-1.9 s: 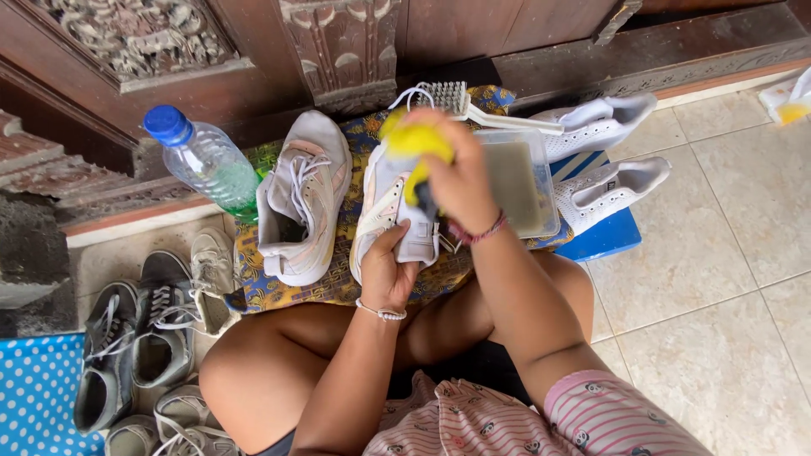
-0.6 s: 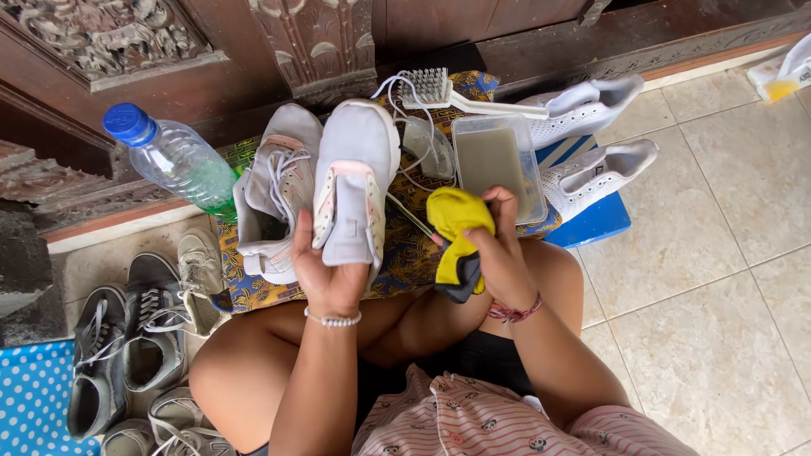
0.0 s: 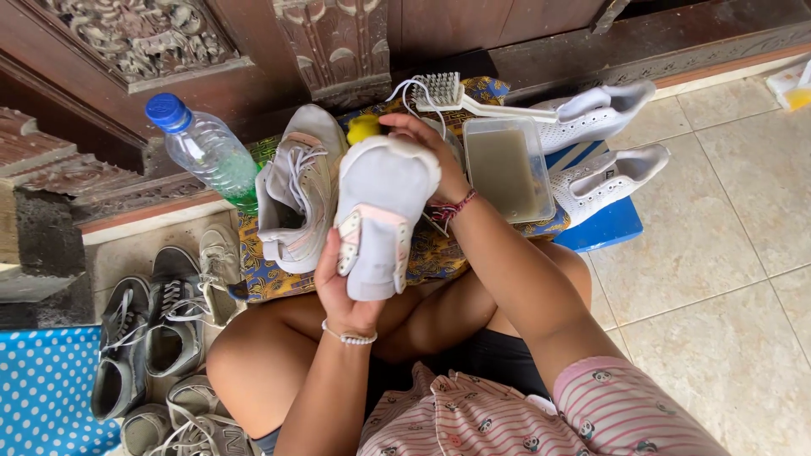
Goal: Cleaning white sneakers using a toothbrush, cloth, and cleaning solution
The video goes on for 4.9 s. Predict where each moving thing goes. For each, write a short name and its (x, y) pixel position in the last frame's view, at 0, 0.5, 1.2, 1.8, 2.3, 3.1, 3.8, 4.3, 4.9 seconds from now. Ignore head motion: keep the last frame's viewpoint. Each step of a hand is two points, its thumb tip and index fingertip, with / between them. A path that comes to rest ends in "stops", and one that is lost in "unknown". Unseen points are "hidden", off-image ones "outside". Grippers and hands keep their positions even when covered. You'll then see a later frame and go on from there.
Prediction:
white and pink unlaced sneaker: (381, 213) (384, 180) (375, 219) (361, 233) (370, 235) (383, 224) (371, 222) (377, 221) (384, 216)
yellow and gray cloth: (364, 129) (386, 94) stops
white shoelace: (424, 96) (424, 96) (424, 96) (424, 96) (412, 91) (411, 90) (348, 111) (420, 122) (420, 122)
white and green toothbrush: (433, 224) (433, 224) (433, 224) (433, 224) (433, 224) (433, 224) (433, 224) (410, 179) (449, 142)
left hand: (329, 231)/(361, 207) (327, 167)/(366, 148) (335, 164)/(380, 144) (316, 204)/(346, 188) (303, 230)/(333, 212) (339, 185)/(372, 165) (346, 180)/(371, 160) (331, 211)/(351, 195) (327, 215)/(348, 200)
right hand: (396, 137)/(386, 120) (401, 194)/(400, 153) (409, 304)/(383, 313) (450, 124)/(448, 102) (432, 93)/(421, 89) (430, 103)/(443, 119) (367, 124)/(365, 135) (444, 193)/(449, 204) (504, 165)/(479, 150)

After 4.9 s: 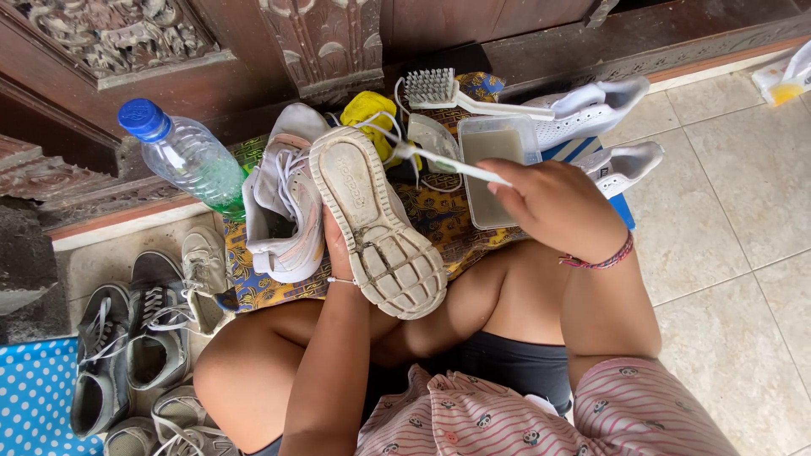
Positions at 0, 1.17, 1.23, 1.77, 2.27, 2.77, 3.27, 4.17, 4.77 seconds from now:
white and pink unlaced sneaker: (376, 223) (377, 211) (386, 206) (399, 194) (399, 196) (397, 198) (391, 194) (395, 175) (391, 179)
white and green toothbrush: (454, 165) (468, 156) (463, 156) (451, 172) (480, 165) (523, 169) (523, 173) (519, 206) (514, 183)
left hand: (317, 223)/(338, 207) (334, 192)/(360, 176) (342, 177)/(371, 161) (352, 163)/(384, 147) (349, 163)/(380, 146) (349, 164)/(382, 145) (337, 169)/(368, 147) (346, 151)/(356, 159) (415, 229)/(362, 184)
right hand: (508, 183)/(481, 165) (487, 175)/(486, 167) (479, 173)/(478, 166) (481, 190)/(468, 176) (530, 175)/(509, 167) (582, 188)/(556, 176) (557, 212)/(533, 192) (555, 225)/(539, 208) (538, 209)/(514, 192)

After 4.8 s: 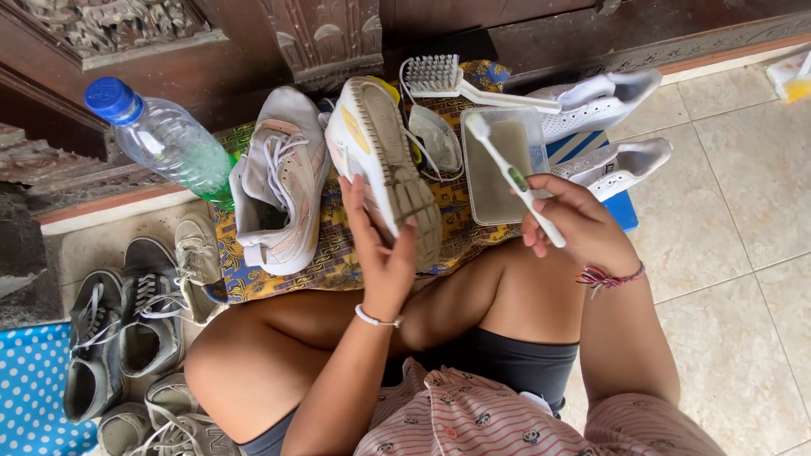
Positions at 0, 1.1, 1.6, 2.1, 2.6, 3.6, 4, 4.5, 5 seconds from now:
white and pink unlaced sneaker: (380, 172) (358, 174) stops
white and green toothbrush: (513, 176) (384, 151) (363, 115) (358, 99) (387, 107) (397, 118) (394, 117) (394, 113) (336, 61)
clear plastic bottle of green liquid: (171, 146) (170, 137) (283, 175) (280, 183) (257, 173) (248, 169) (248, 170) (245, 170) (262, 161)
blue bottle cap: (108, 96) (119, 91) (360, 155) (367, 153) (386, 147) (389, 155) (388, 152) (387, 149) (336, 123)
left hand: (407, 223)/(352, 175) (229, 148)/(139, 119) (300, 182)/(279, 130) (307, 190)/(294, 144) (275, 180)/(265, 130) (257, 170)/(265, 123) (256, 170)/(266, 124) (254, 169)/(261, 123) (282, 169)/(262, 114)
right hand: (538, 205)/(513, 186) (414, 178)/(390, 153) (391, 160)/(369, 171) (362, 162)/(361, 153) (383, 164)/(377, 145) (387, 168)/(384, 146) (384, 168)/(381, 143) (384, 165)/(381, 139) (330, 147)/(319, 99)

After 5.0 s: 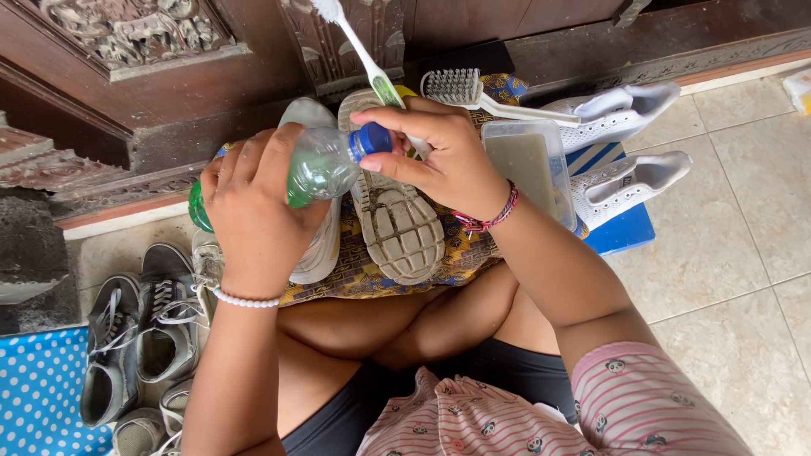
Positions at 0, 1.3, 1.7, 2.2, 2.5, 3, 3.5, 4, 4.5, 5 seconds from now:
white and pink unlaced sneaker: (390, 193) (390, 193) (390, 193) (390, 193) (390, 193) (390, 193) (379, 170) stops
white and green toothbrush: (375, 76) (375, 73) (422, 160) (419, 173) (417, 178) (422, 178) (406, 219) (397, 227) (390, 192) (391, 189)
clear plastic bottle of green liquid: (294, 172) (302, 175) (212, 146) (207, 144) (205, 143) stops
blue bottle cap: (374, 138) (377, 143) (177, 106) (154, 101) (149, 99) (142, 103) stops
left hand: (311, 180)/(297, 127) (328, 192)/(305, 133) (263, 149)/(195, 122) (264, 164)/(197, 132) (233, 173)/(195, 137) (443, 282)/(390, 252) (419, 251)/(335, 213) (413, 257)/(337, 217) stops
right hand: (366, 160)/(357, 113) (367, 150)/(401, 145) (446, 195)/(423, 150) (444, 203)/(422, 172) (442, 201)/(423, 177) (445, 192)/(422, 172) (437, 213)/(400, 214) (424, 211)/(392, 217) (423, 183)/(388, 183) (428, 187)/(395, 189)

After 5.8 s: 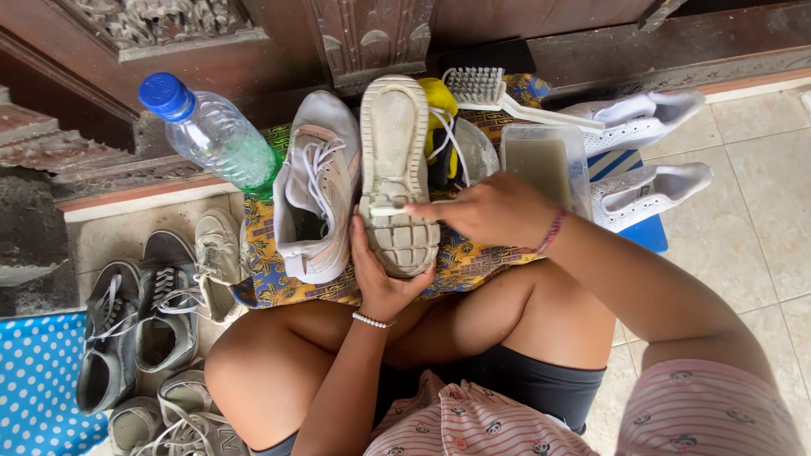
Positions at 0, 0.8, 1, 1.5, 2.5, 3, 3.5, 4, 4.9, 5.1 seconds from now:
white and pink unlaced sneaker: (397, 177) (416, 183) (411, 185) (412, 183) (415, 180) (415, 181) (422, 191) (423, 195) stops
white and green toothbrush: (408, 210) (435, 115) (416, 168) (407, 127) (427, 124) (427, 114) (444, 163) (410, 159) (413, 135) (410, 186)
left hand: (428, 261)/(356, 219) (461, 266)/(385, 223) (415, 217)/(372, 179) (398, 179)/(361, 139) (409, 162)/(365, 121) (408, 164)/(361, 120) (410, 175)/(365, 123) (420, 181)/(374, 124) stops
right hand: (452, 203)/(411, 197) (466, 150)/(436, 120) (457, 200)/(420, 162) (440, 174)/(412, 126) (449, 182)/(434, 131) (449, 174)/(433, 121) (475, 205)/(449, 154) (455, 187)/(421, 154) (453, 164)/(425, 149) (455, 199)/(422, 183)

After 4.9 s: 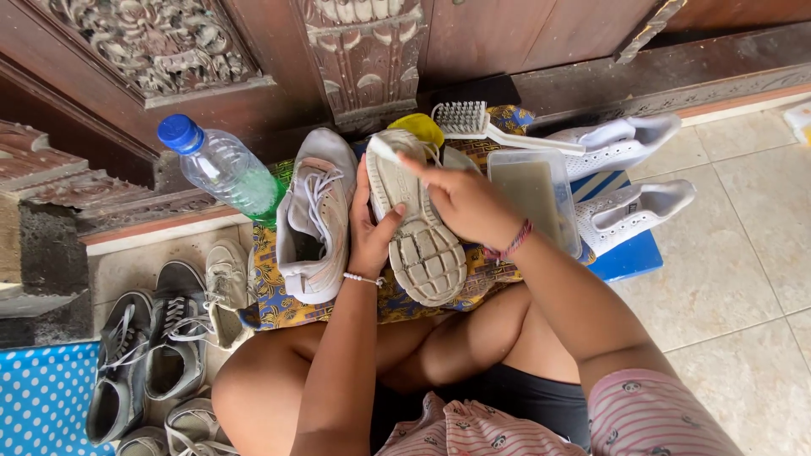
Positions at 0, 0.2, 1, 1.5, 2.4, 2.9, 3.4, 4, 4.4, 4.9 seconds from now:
white and green toothbrush: (398, 158) (397, 204) (398, 182) (384, 190) (383, 184) (394, 209) (406, 241) (408, 240) (405, 205) (396, 185)
left hand: (410, 203)/(367, 155) (407, 201)/(364, 152) (398, 198)/(365, 156) (399, 197)/(365, 155) (368, 187)/(366, 159) stops
right hand: (434, 182)/(409, 170) (438, 214)/(408, 201) (435, 215)/(404, 172) (422, 216)/(390, 180) (416, 221)/(392, 176) (429, 245)/(404, 202) (442, 278)/(411, 236) (442, 280)/(413, 239) (433, 245)/(410, 204) (426, 234)/(404, 192)

